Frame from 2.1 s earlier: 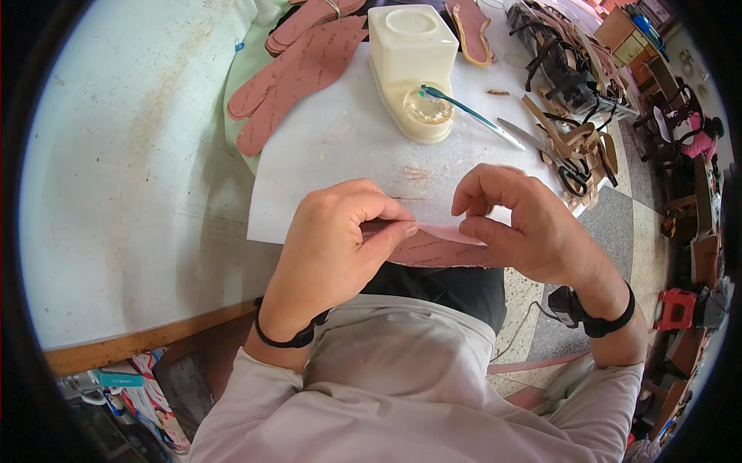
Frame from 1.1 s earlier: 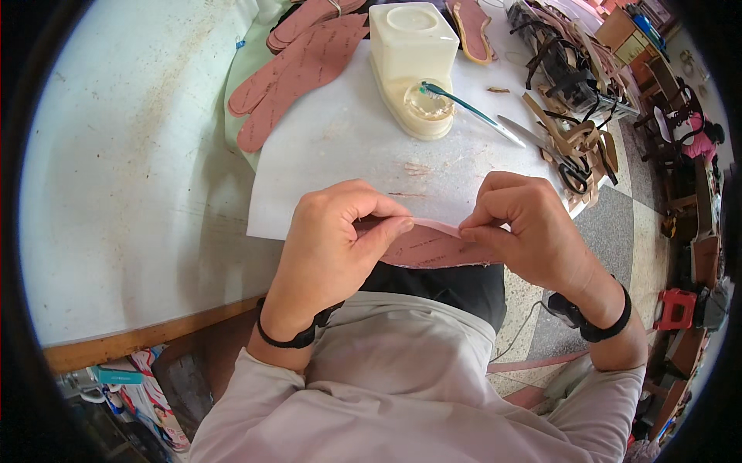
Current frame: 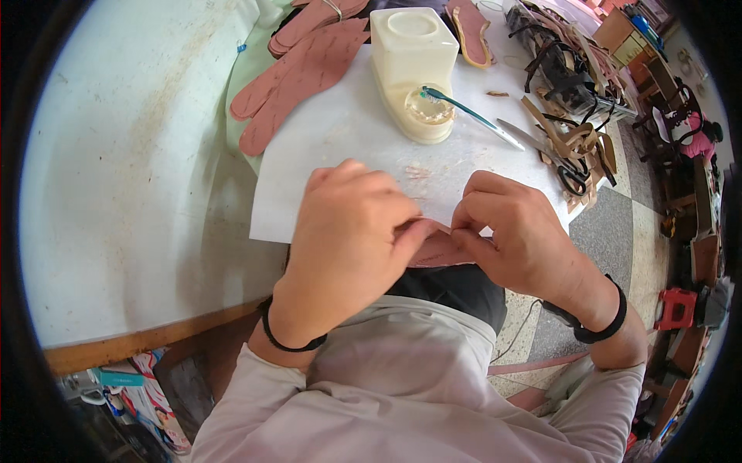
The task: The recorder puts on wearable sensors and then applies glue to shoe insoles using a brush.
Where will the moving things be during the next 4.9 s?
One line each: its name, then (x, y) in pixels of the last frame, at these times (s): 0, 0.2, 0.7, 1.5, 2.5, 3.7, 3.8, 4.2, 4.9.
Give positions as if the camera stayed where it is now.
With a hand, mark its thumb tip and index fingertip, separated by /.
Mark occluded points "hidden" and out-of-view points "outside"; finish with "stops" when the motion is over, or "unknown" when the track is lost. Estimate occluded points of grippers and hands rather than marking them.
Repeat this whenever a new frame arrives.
reddish-pink shoe insole: (431, 249) (445, 249) (444, 256) (430, 259) (433, 244) (432, 250) (431, 249) (422, 251) (416, 255)
light pink edging strip: (436, 225) (446, 230) (462, 237) (451, 238) (445, 232) (465, 230) (466, 228) (462, 229) (458, 229)
left hand: (413, 224)/(408, 216) (429, 238)/(431, 232) (431, 241)/(431, 237) (421, 236)/(419, 233) (418, 232)/(417, 228) (420, 244)/(417, 239) (419, 242)/(417, 235) (410, 242)/(408, 238) (404, 244)/(404, 244)
right hand: (466, 236)/(471, 234) (463, 237)/(469, 232) (490, 228)/(492, 224) (486, 238)/(483, 236) (473, 235)/(480, 232) (511, 214)/(510, 216) (514, 211)/(511, 214) (517, 208)/(516, 207) (513, 210)/(510, 211)

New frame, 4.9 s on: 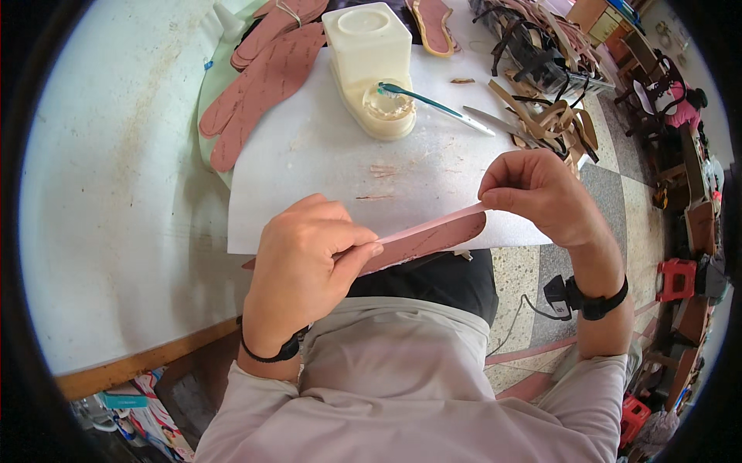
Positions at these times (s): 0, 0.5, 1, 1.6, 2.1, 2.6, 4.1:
reddish-pink shoe insole: (385, 255) (383, 256) (376, 257) (375, 244) (387, 247) (379, 252) (368, 257)
light pink edging strip: (427, 225) (424, 224) (417, 225) (419, 209) (417, 216) (419, 216) (401, 211)
left hand: (371, 245)/(371, 245) (368, 246)/(368, 243) (362, 244)/(360, 239) (370, 232)/(367, 226) (398, 227)/(397, 218) (388, 231)/(382, 227) (373, 230)/(365, 229)
right hand: (485, 199)/(482, 200) (481, 201)/(478, 200) (482, 208)/(483, 206) (480, 198)/(481, 192) (447, 211)/(450, 207) (460, 211)/(466, 215) (443, 212)/(436, 206)

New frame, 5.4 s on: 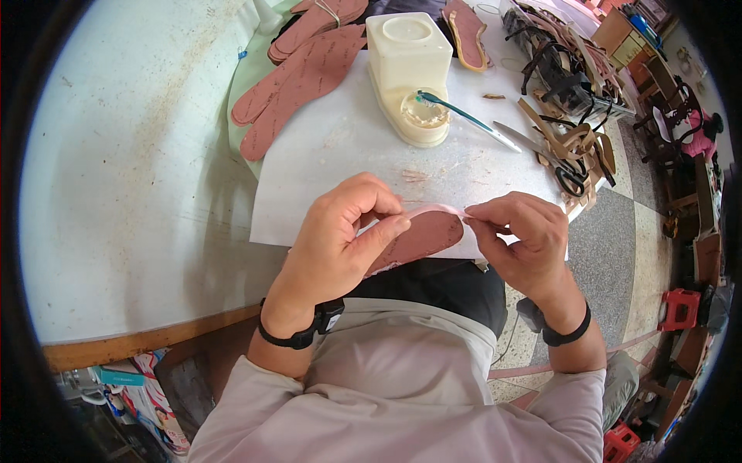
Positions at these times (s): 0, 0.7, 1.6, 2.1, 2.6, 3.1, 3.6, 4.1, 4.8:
reddish-pink shoe insole: (394, 248) (390, 243) (386, 240) (388, 237) (394, 238) (409, 226) (415, 229) stops
light pink edging strip: (431, 206) (429, 197) (425, 187) (427, 181) (432, 179) (443, 159) (437, 137) (427, 139) (443, 163)
left hand: (402, 223)/(395, 224) (398, 215)/(391, 216) (393, 206)/(385, 213) (396, 202)/(390, 208) (401, 202)/(394, 209) (410, 190)/(403, 201) (420, 157)/(433, 146) (449, 148)/(449, 153) (429, 134)/(433, 149)
right hand: (474, 220)/(476, 216) (475, 226)/(476, 220) (465, 226)/(474, 230) (461, 223)/(471, 225) (462, 217)/(469, 221) (469, 199)/(477, 202) (465, 183)/(477, 182) (453, 181)/(459, 177) (467, 186)/(463, 169)

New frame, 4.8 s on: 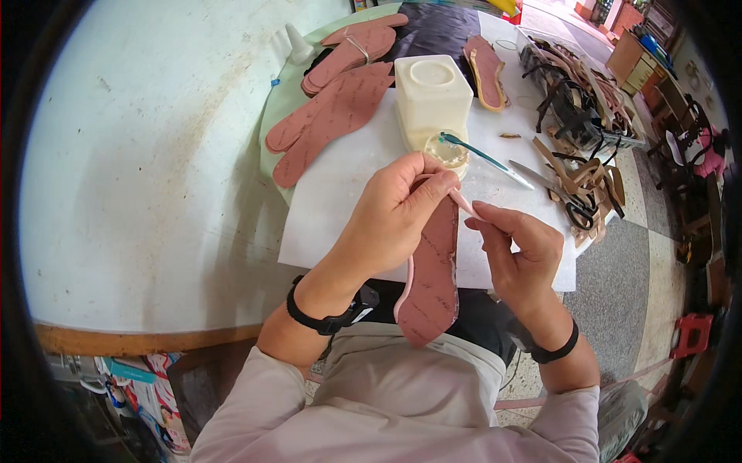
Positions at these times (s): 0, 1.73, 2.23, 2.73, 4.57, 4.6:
reddish-pink shoe insole: (434, 260) (431, 253) (433, 253) (436, 246) (418, 253) (419, 256)
light pink edging strip: (460, 201) (441, 197) (446, 199) (452, 202) (427, 174) (426, 173)
left hand: (449, 176)/(452, 189) (427, 160)/(433, 175) (431, 161)/(438, 177) (450, 178)/(442, 165) (439, 193)/(421, 152) (441, 196)/(427, 156)
right hand: (482, 222)/(478, 207) (464, 253)/(449, 214) (458, 232)/(453, 219) (460, 225)/(455, 215) (438, 226)/(436, 226) (439, 220)/(436, 221)

